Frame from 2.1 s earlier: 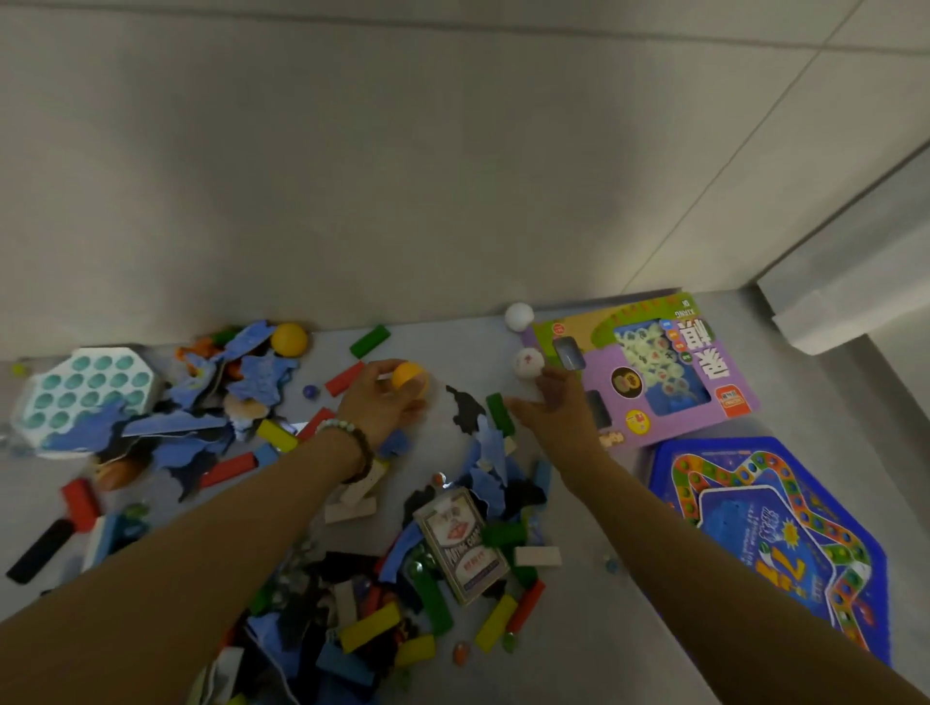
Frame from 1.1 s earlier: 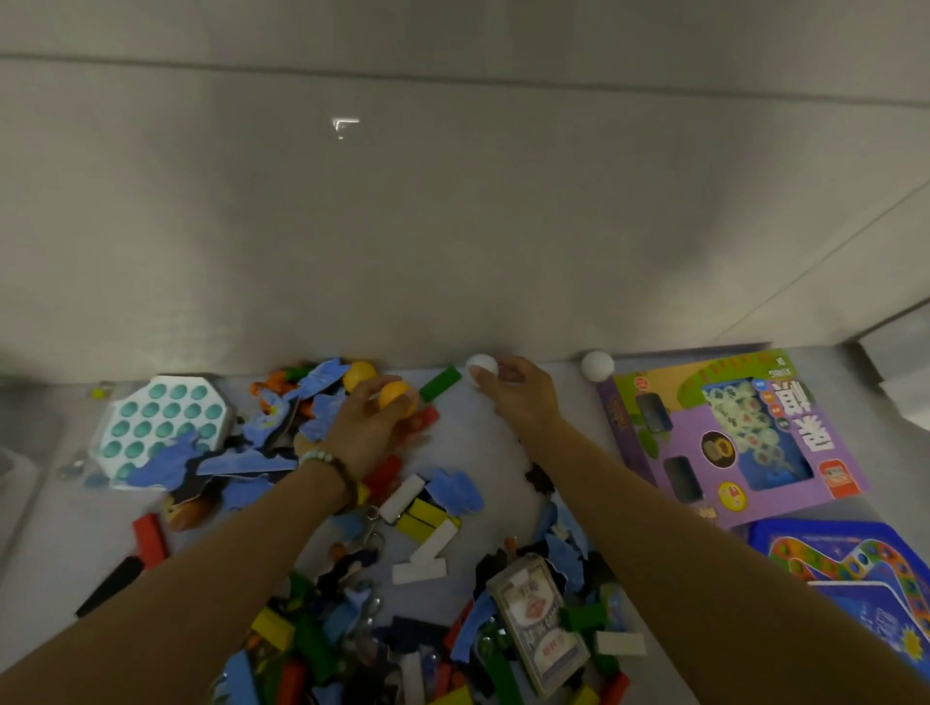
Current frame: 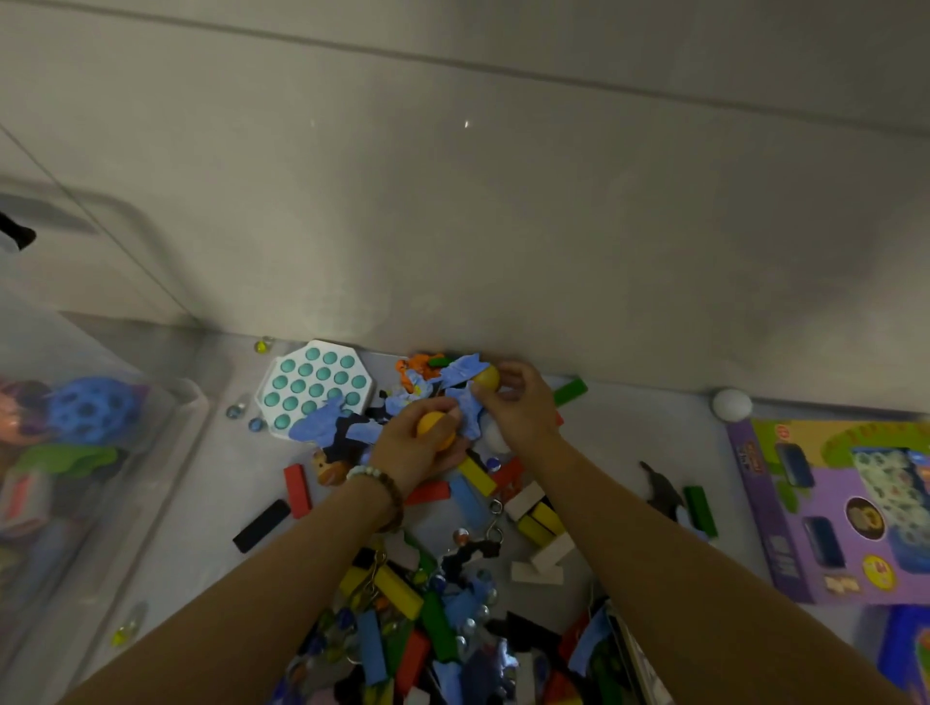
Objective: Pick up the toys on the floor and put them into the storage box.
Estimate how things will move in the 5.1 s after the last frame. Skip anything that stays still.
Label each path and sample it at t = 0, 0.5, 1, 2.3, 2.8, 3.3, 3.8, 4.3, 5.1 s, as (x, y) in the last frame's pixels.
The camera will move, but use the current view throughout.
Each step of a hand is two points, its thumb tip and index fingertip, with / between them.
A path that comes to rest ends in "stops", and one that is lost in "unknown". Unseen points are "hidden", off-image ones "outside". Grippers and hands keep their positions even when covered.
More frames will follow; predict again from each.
orange ping-pong ball: (434, 427) (457, 429) (451, 433) (593, 397) (478, 362) outside hidden hidden hidden
white ping-pong ball: (496, 435) (505, 438) (499, 434) (628, 398) (522, 348) outside hidden hidden hidden
yellow-orange ping-pong ball: (484, 379) (480, 379) (478, 374) (742, 435) (602, 412) outside hidden hidden hidden
white ping-pong ball: (731, 404) (731, 404) (731, 404) (734, 404) (578, 371) outside hidden hidden hidden
left hand: (455, 412)/(459, 406) (485, 426)/(477, 402) (482, 431)/(471, 409) (632, 389)/(617, 385) (524, 338)/(517, 341) outside outside (331, 591)/(313, 554) (409, 649)/(394, 580)
right hand: (474, 383)/(495, 369) (468, 380)/(488, 370) (458, 371)/(480, 366) (719, 394)/(735, 396) (591, 344)/(567, 370) outside outside (434, 561)/(446, 506) (422, 626)/(445, 568)

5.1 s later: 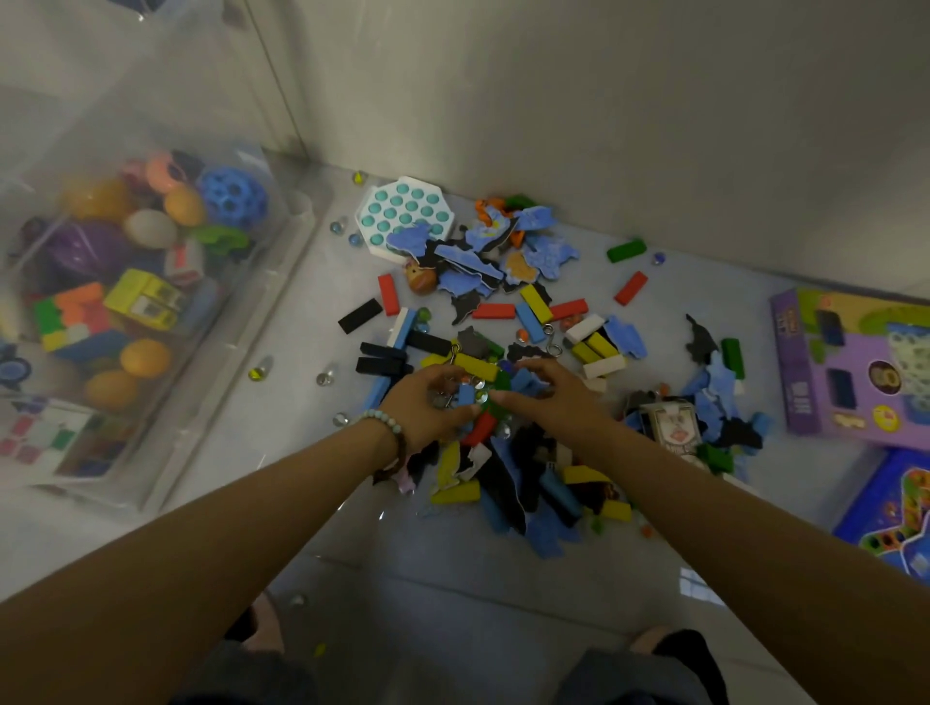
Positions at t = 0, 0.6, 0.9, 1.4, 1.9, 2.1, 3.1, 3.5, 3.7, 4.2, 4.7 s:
handful of green and blue blocks and puzzle pieces: (480, 398) (491, 394) (487, 358) outside hidden hidden hidden hidden hidden hidden hidden
handful of blue and yellow blocks and puzzle pieces: (504, 477) (504, 477) (504, 477) (504, 477) (504, 477) (504, 477) (524, 480) (528, 474) (538, 465) (519, 347) outside
left hand: (481, 405)/(467, 367) (490, 385)/(486, 368) (488, 349)/(486, 328) outside (44, 44)/(48, 20) (312, 130)/(304, 108) (516, 491)/(489, 431) (527, 474)/(509, 439) (537, 467)/(527, 431) (516, 341)/(507, 295) outside
right hand: (491, 392)/(508, 366) (496, 380)/(492, 373) (497, 341)/(484, 334) outside (239, 42)/(259, 24) (504, 234)/(514, 214) (540, 502)/(567, 441) (526, 468)/(536, 437) (535, 458)/(535, 433) (522, 333)/(524, 298) outside

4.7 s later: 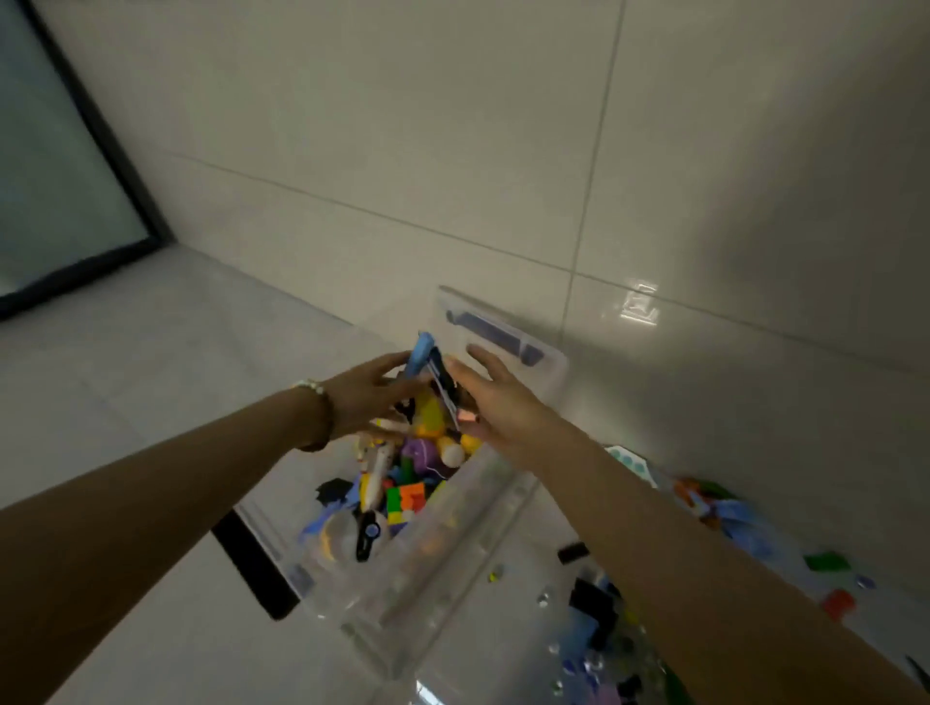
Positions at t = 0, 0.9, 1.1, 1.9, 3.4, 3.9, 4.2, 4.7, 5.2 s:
handful of black, blue and white blocks: hidden hidden (595, 602) (546, 601) (542, 573) (575, 577) (595, 595) (602, 599) (611, 593)
left hand: (431, 381)/(424, 362) (626, 636)/(603, 588) (587, 652)/(561, 612) (557, 594)/(561, 587) (525, 535)/(552, 550) (571, 550)/(588, 557) (592, 568)/(610, 576) (599, 570)/(616, 578) (592, 545)/(624, 571)
right hand: (444, 358)/(454, 347) (736, 661)/(730, 633) (745, 703)/(739, 679) (636, 639)/(641, 614) (598, 563)/(614, 544) (670, 561)/(671, 556) (674, 618)/(686, 588) (655, 606)/(671, 589) (627, 581)/(631, 571)

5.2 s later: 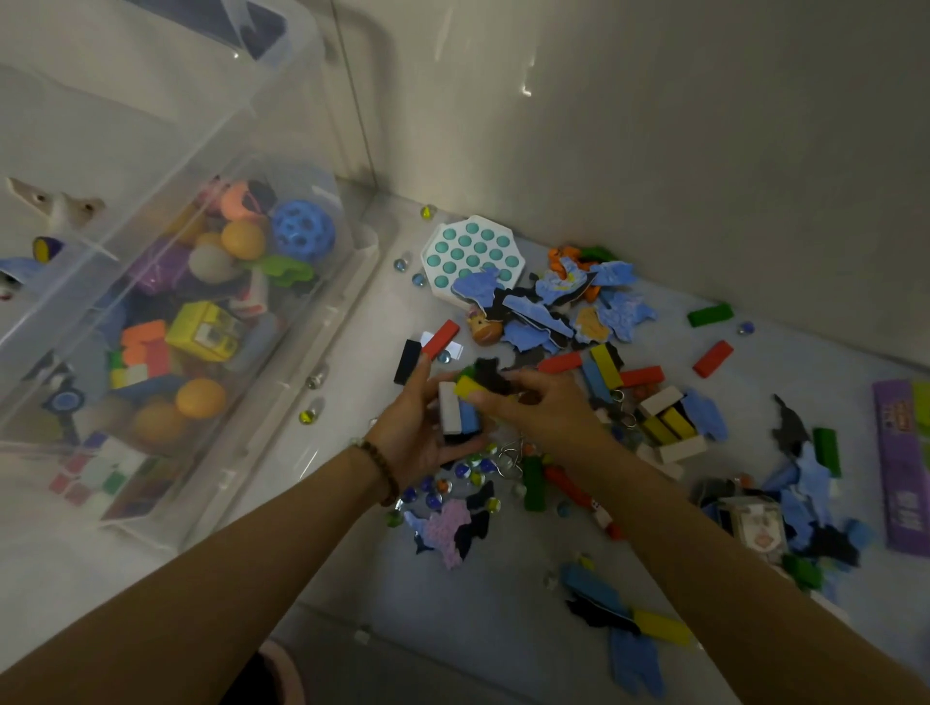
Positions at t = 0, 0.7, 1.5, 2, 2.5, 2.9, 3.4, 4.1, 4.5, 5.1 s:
handful of black, blue and white blocks: (458, 408) (415, 396) outside hidden hidden hidden hidden hidden hidden hidden
pair of black and yellow blocks: (494, 396) (490, 395) outside hidden hidden hidden hidden hidden hidden hidden
handful of red, black and blue blocks: hidden hidden (418, 349) (418, 349) (418, 349) (441, 330) (454, 348) (457, 418) (451, 418) (483, 397)
left hand: (432, 355)/(477, 377) (422, 362)/(428, 374) outside (277, 7)/outside (410, 360)/(387, 339) (444, 330)/(427, 327) (456, 355)/(438, 341) (468, 431)/(446, 408) (467, 427)/(443, 400) (495, 400)/(484, 386)
right hand: (470, 392)/(477, 379) (486, 408)/(498, 367) outside (442, 226)/(455, 178) (513, 362)/(522, 342) (538, 366)/(544, 352) (603, 379)/(626, 350) (530, 414)/(561, 377) (532, 415)/(551, 386) (545, 392)/(556, 385)

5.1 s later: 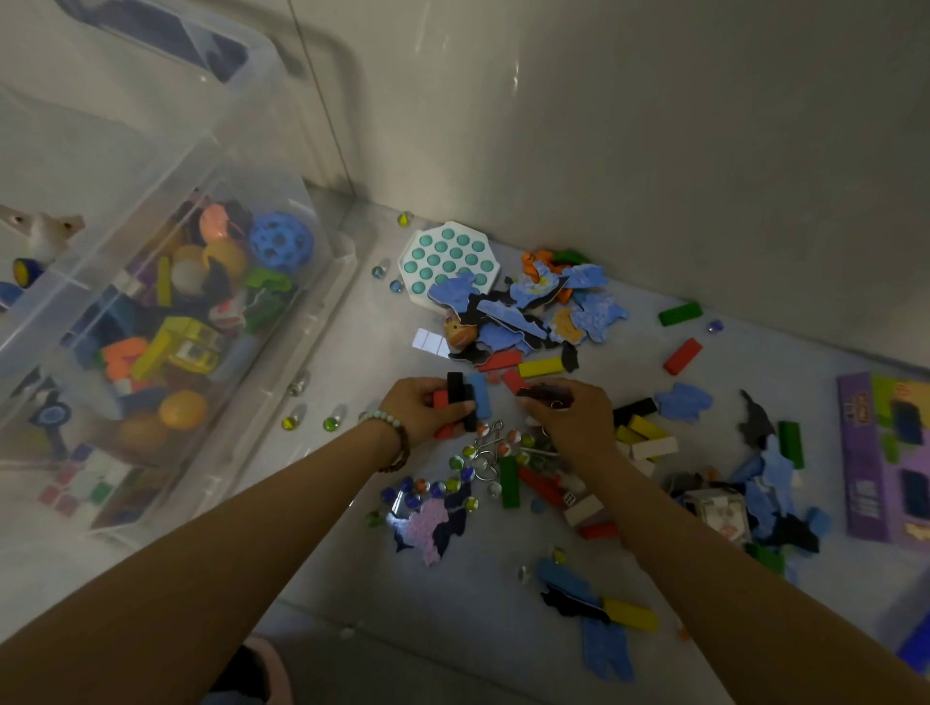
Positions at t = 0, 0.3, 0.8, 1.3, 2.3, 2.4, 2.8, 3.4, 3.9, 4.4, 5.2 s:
handful of red, black and blue blocks: (459, 400) (483, 392) (487, 383) outside hidden hidden hidden hidden hidden hidden hidden
handful of red and yellow blocks: hidden hidden hidden hidden hidden hidden (541, 490) (548, 477) (557, 462) (588, 423) (546, 419)
left hand: (470, 403)/(462, 389) (484, 399)/(477, 388) (483, 393)/(484, 377) outside (467, 297)/(462, 268) (498, 395)/(487, 346) (547, 516)/(556, 459) (548, 496)/(556, 436) (555, 467)/(542, 455) (562, 398)/(593, 433) (532, 385)/(549, 410)
right hand: (520, 394)/(531, 386) (514, 388)/(517, 383) (507, 377)/(507, 384) outside (604, 351)/(603, 323) (633, 407)/(631, 376) (649, 478)/(651, 453) (607, 496)/(611, 465) (594, 464)/(597, 445) (636, 419)/(639, 412) (626, 456)/(634, 420)

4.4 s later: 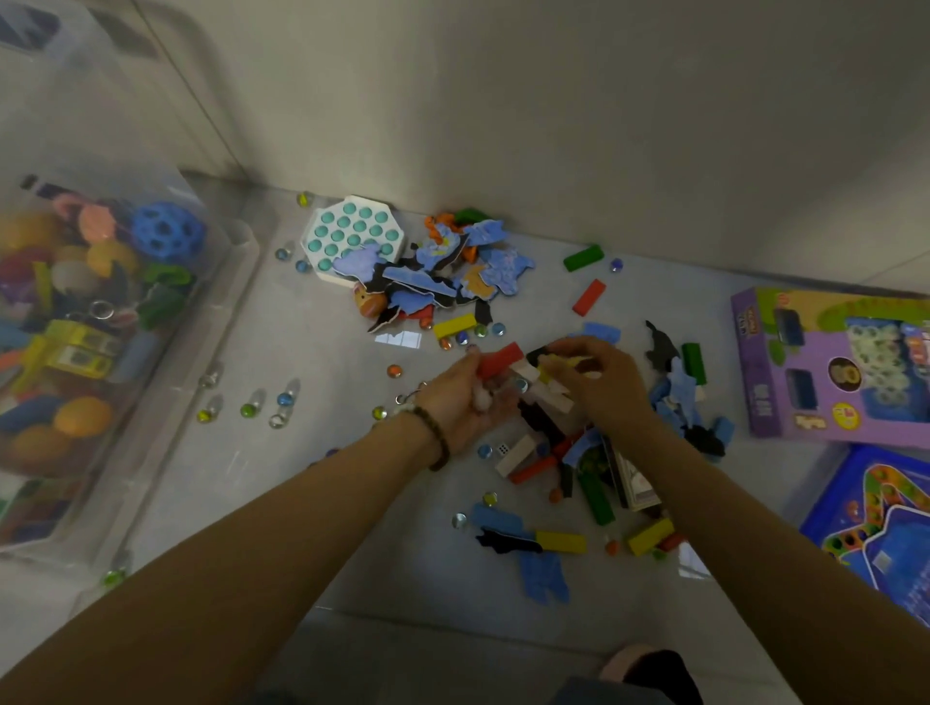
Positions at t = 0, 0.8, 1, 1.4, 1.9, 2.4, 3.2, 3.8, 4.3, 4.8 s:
handful of red and yellow blocks: (496, 366) (461, 371) (468, 374) (475, 383) (479, 384) (468, 383) (446, 372) (452, 348) (475, 339) outside
small bunch of white blocks: hidden hidden hidden hidden hidden (521, 354) (516, 363) (520, 337) (501, 309) outside
left hand: (472, 348)/(500, 374) (442, 341)/(464, 363) (445, 341)/(459, 372) (480, 352)/(490, 365) (461, 336)/(508, 353) (456, 337)/(489, 353) (445, 337)/(465, 350) (449, 308)/(468, 319) (472, 297)/(494, 315) outside
right hand: (541, 357)/(545, 350) (545, 397)/(550, 363) (556, 385)/(565, 364) (553, 381)/(568, 355) (519, 352)/(520, 337) (539, 387)/(552, 377) (499, 371)/(510, 352) (519, 327)/(515, 335) (501, 299)/(481, 307) outside

